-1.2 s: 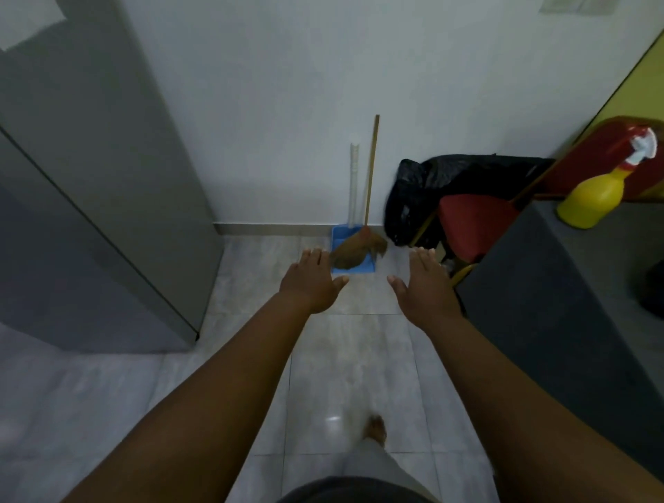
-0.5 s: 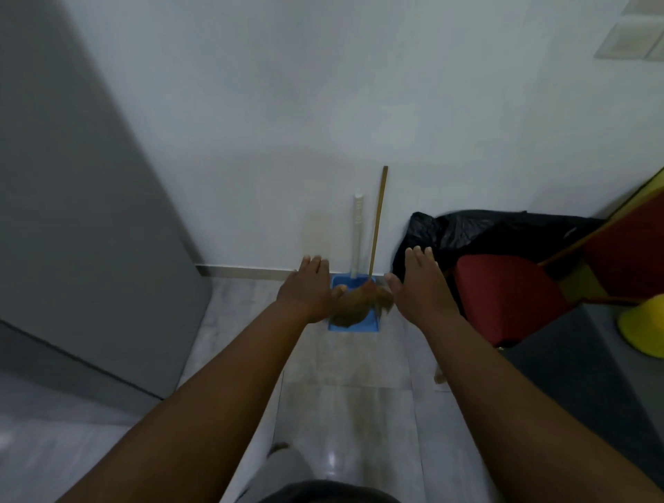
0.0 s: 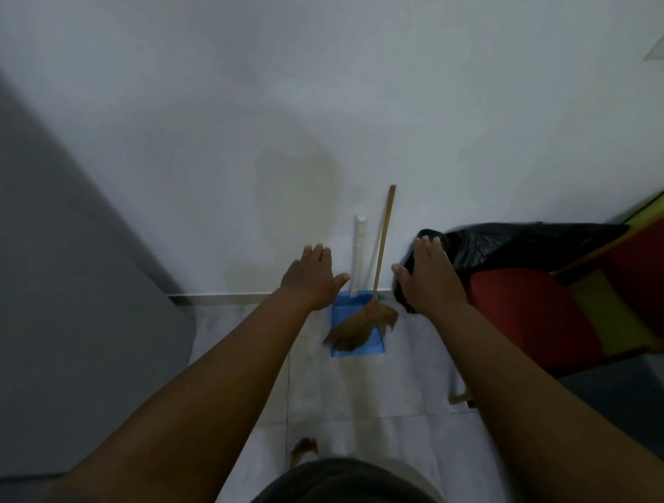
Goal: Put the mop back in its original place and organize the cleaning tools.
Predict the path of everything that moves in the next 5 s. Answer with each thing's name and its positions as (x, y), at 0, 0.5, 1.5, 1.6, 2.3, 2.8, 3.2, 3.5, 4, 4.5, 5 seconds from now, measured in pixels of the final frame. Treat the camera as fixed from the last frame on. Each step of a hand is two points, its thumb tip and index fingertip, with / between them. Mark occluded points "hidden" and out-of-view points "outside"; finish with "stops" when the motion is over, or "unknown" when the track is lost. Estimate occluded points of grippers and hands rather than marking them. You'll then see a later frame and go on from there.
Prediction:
wooden-handled straw broom: (376, 285) (376, 285) (378, 285) (377, 285) (361, 274) (314, 258) (282, 269) (262, 306) (218, 458) outside outside
blue dustpan with white handle: (355, 307) (355, 307) (355, 307) (356, 304) (339, 300) (302, 293) (283, 306) (276, 346) (259, 485) outside outside
left hand: (345, 272)/(324, 243) (362, 233)/(344, 215) (369, 222)/(357, 218) (369, 224)/(359, 219) (349, 205)/(344, 201) (293, 181)/(287, 179) (256, 207)/(249, 204) (228, 268)/(217, 271) outside outside unknown
right hand: (396, 263)/(421, 237) (400, 219)/(419, 205) (384, 207)/(389, 213) (383, 210)/(385, 215) (360, 183)/(363, 186) (298, 156)/(301, 161) (255, 174)/(259, 177) (221, 224)/(227, 227) outside unknown

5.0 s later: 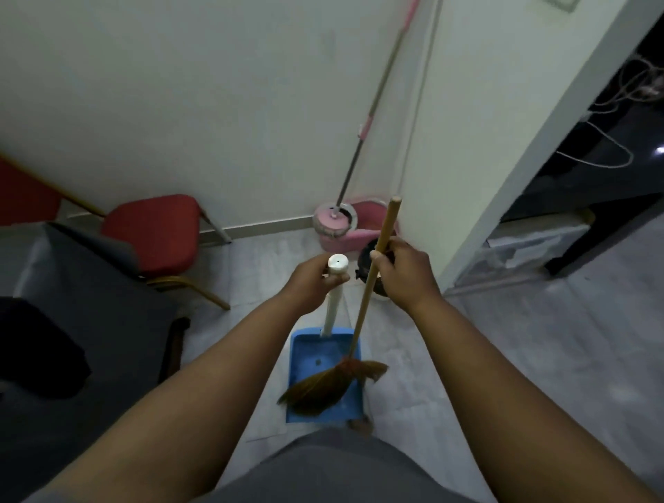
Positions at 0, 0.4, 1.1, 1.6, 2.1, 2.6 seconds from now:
wooden-handled straw broom: (359, 327) (342, 252) (290, 173) (291, 149) (289, 139) (277, 144)
blue dustpan with white handle: (326, 353) (316, 284) (275, 209) (275, 180) (276, 172) (271, 172)
left hand: (347, 277)/(346, 267) (320, 226)/(314, 217) (277, 155)/(274, 152) (271, 147)/(268, 144) (273, 144)/(270, 141) (266, 146)/(264, 144)
right hand: (372, 251)/(371, 257) (341, 199)/(342, 202) (299, 137)/(299, 142) (296, 129)/(299, 134) (293, 123)/(295, 127) (281, 126)/(284, 130)

